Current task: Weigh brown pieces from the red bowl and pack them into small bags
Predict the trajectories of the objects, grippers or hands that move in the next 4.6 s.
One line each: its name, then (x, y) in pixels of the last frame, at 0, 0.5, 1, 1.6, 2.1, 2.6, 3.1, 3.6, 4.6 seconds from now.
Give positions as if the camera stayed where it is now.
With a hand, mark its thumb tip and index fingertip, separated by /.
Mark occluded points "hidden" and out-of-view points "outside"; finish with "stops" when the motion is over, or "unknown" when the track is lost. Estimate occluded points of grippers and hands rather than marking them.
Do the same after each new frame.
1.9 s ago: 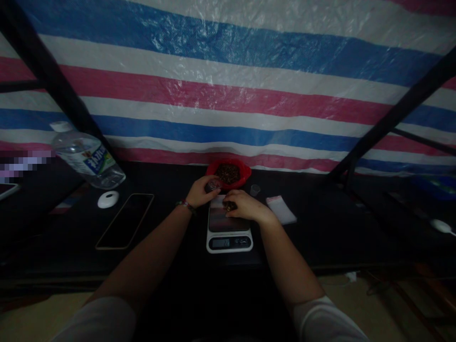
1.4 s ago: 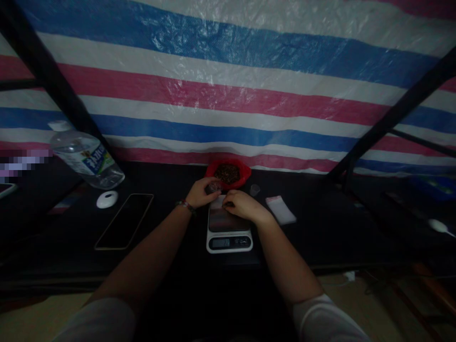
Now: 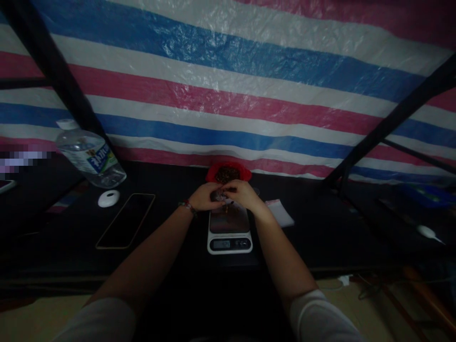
bunch of brown pieces: (224, 195) (222, 191) (225, 199) (228, 208) (232, 206) (233, 206) (229, 207) (228, 194) (226, 208)
left hand: (225, 204)/(226, 191) (224, 200)/(225, 189) (222, 195)/(224, 186) (221, 194)/(223, 185) (221, 194)/(224, 186) (222, 194)/(224, 187) (222, 195)/(224, 187) (225, 201)/(227, 189) (220, 192)/(222, 184)
right hand: (225, 192)/(220, 191) (220, 193)/(217, 188) (237, 192)/(228, 191) (223, 216)/(222, 213) (230, 213)/(227, 206) (231, 210)/(230, 210) (233, 208)/(229, 209) (229, 195)/(225, 192) (224, 212)/(220, 212)

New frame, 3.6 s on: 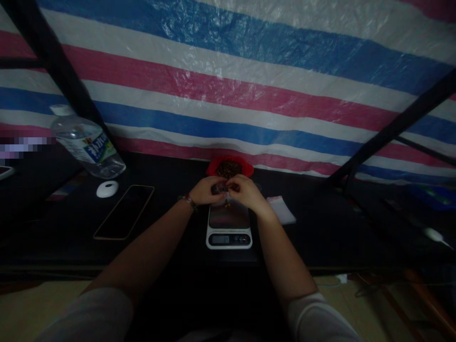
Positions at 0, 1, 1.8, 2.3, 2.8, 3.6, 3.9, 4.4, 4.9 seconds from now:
small clear zip bag: (219, 188) (215, 182) (218, 187) (217, 188) (217, 185) (220, 187) (231, 180) stops
bunch of brown pieces: (229, 189) (226, 203) (226, 188) (229, 196) (232, 204) hidden hidden hidden hidden
left hand: (225, 196)/(228, 184) (220, 187)/(223, 178) (223, 194)/(226, 185) (224, 194)/(225, 186) (223, 192)/(226, 181) (228, 194)/(232, 179) (232, 197)/(231, 169) (231, 192)/(232, 183) (231, 191)/(232, 186)
right hand: (230, 190)/(226, 187) (224, 207)/(220, 206) (229, 192)/(223, 190) (224, 188)/(221, 189) (232, 210)/(226, 211) (223, 191)/(220, 189) (240, 181)/(235, 180) (239, 178)/(240, 170) (239, 177)/(239, 177)

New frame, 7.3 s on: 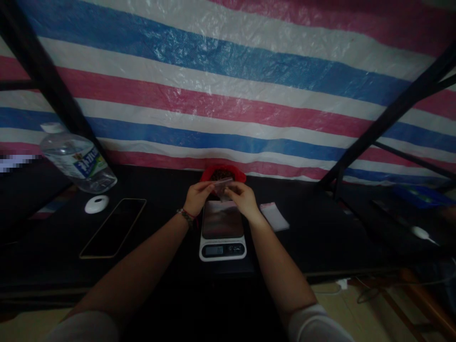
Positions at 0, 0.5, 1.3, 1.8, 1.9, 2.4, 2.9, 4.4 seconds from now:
small clear zip bag: (222, 188) (265, 188) stops
left hand: (214, 186)/(216, 183) (207, 187)/(213, 185) (220, 198)/(226, 204) (221, 184)/(227, 187) (219, 190)/(225, 195) (214, 199)/(225, 202) (217, 201)/(219, 206) (220, 245)/(231, 208)
right hand: (228, 189)/(228, 184) (266, 182)/(270, 180) (247, 201)/(245, 192) (248, 201)/(245, 191) (248, 201)/(245, 191) (248, 201)/(246, 192) (247, 202)/(245, 192) (249, 199)/(246, 190)

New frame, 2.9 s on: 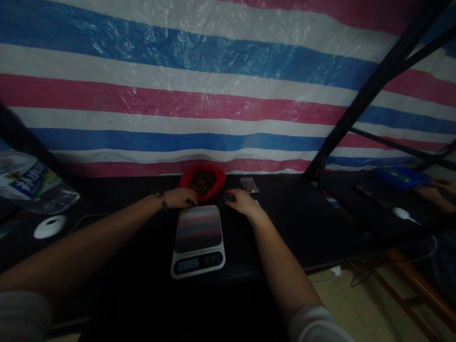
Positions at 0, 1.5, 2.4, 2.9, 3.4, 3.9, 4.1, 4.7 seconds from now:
small clear plastic cup: (229, 198) (230, 195) (229, 192) (229, 193) (217, 187) (206, 185) (200, 188) (200, 186)
left hand: (194, 207)/(197, 211) (193, 256)/(207, 213) unknown
right hand: (227, 203)/(225, 193) (229, 200)/(226, 190) (229, 198)/(226, 185) (227, 199)/(225, 187) (214, 192)/(214, 181) (209, 187)/(205, 186) (200, 191)/(197, 192) (196, 191)/(194, 184)

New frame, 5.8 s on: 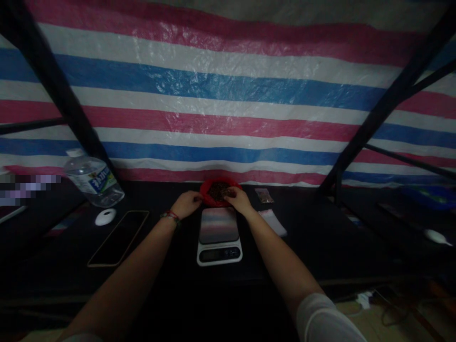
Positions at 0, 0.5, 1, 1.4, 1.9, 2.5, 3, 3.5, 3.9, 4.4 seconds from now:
left hand: (202, 201)/(206, 201) (217, 194)/(216, 195) (221, 188)/(223, 188) (227, 190)/(231, 190) (216, 186)/(223, 185) (215, 194)/(223, 185) (212, 194)/(220, 188) unknown

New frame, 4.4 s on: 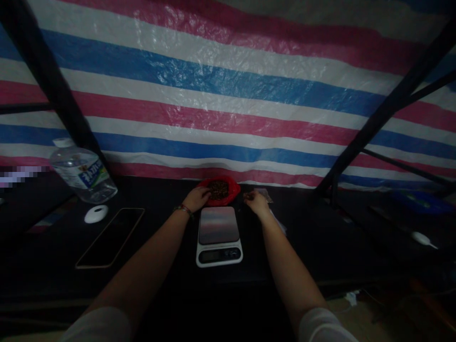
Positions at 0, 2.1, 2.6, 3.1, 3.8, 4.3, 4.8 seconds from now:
small clear plastic cup: hidden (244, 197) (229, 205) (226, 213) stops
bunch of brown pieces: hidden hidden hidden hidden hidden (214, 203) (212, 220)
left hand: (211, 193)/(212, 191) (217, 196)/(219, 191) (214, 194)/(218, 193) (215, 195)/(217, 191) (218, 191)/(218, 189) (217, 208)/(218, 206) (217, 224)/(220, 222)

